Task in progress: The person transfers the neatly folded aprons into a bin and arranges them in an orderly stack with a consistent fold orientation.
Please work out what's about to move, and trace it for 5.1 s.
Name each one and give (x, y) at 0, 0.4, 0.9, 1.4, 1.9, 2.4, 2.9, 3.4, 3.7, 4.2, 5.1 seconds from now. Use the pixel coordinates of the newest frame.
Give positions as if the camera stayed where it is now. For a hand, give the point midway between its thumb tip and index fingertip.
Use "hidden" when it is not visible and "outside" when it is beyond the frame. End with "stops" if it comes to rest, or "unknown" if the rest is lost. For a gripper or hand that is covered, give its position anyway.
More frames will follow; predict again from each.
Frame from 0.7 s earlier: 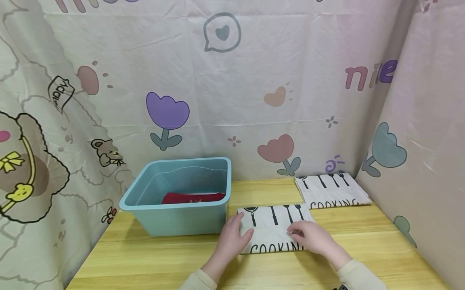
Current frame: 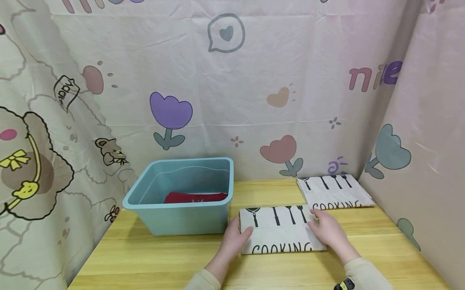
folded white apron with black utensil print: (280, 229) (281, 229) (281, 231) (283, 234) (286, 230) (293, 220) (297, 209) (296, 200) (291, 194) (279, 186) (246, 173)
left hand: (241, 223) (239, 223) (237, 224) (241, 225) (243, 221) (250, 211) (253, 199) (249, 188) (244, 182) (229, 174) (196, 163)
right hand: (307, 218) (312, 220) (313, 222) (314, 224) (318, 221) (325, 211) (331, 201) (327, 191) (328, 185) (317, 176) (286, 163)

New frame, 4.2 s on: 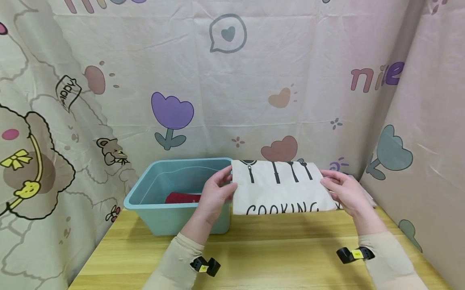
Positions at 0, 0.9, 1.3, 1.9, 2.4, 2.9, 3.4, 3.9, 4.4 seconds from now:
folded white apron with black utensil print: (280, 186) (247, 173) (232, 171) (211, 170) (198, 172) (189, 175) (185, 175) (183, 176) (194, 200)
left hand: (231, 174) (198, 163) (182, 161) (162, 162) (151, 164) (143, 166) (139, 166) (137, 167) (141, 172)
right hand: (319, 176) (288, 164) (272, 162) (249, 161) (235, 163) (226, 165) (221, 165) (219, 167) (228, 169)

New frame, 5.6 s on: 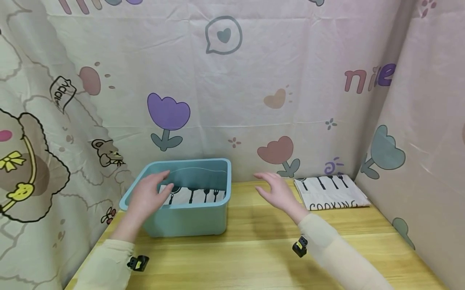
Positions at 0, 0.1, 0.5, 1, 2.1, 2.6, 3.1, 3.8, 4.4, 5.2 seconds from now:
folded white apron with black utensil print: (331, 192) (331, 192) (331, 192) (331, 192) (331, 191) (331, 193) (326, 198) (316, 205) (302, 215) (293, 224)
left hand: (163, 179) (164, 180) (172, 183) (184, 189) (203, 203) (216, 202) (236, 204) (256, 213) (252, 213) (248, 214)
right hand: (251, 182) (255, 183) (270, 187) (289, 192) (308, 206) (308, 208) (302, 214) (289, 223) (275, 235) (265, 245)

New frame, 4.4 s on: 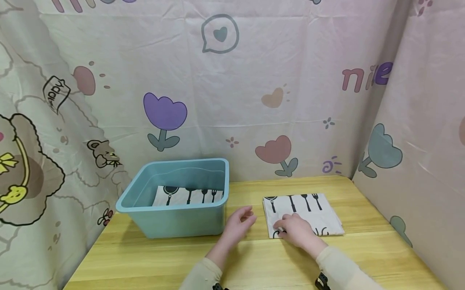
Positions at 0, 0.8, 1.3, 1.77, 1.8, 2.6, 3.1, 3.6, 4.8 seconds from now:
folded white apron with black utensil print: (300, 214) (291, 224) (291, 224) (291, 224) (291, 224) (291, 223) (291, 224) (293, 225) (292, 214)
right hand: (274, 235) (264, 245) (277, 225) (307, 210) (309, 210) (321, 213) (319, 215) (319, 214) (319, 201)

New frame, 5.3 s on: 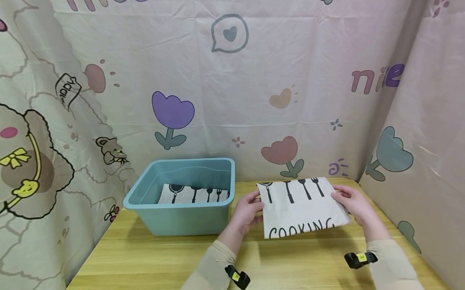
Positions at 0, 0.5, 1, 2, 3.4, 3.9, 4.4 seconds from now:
folded white apron with black utensil print: (301, 206) (300, 196) (291, 187) (259, 174) (214, 169) (200, 170) (191, 174)
left hand: (260, 198) (255, 185) (245, 175) (212, 163) (168, 160) (155, 161) (148, 164)
right hand: (330, 192) (331, 180) (324, 172) (294, 163) (248, 161) (233, 161) (224, 165)

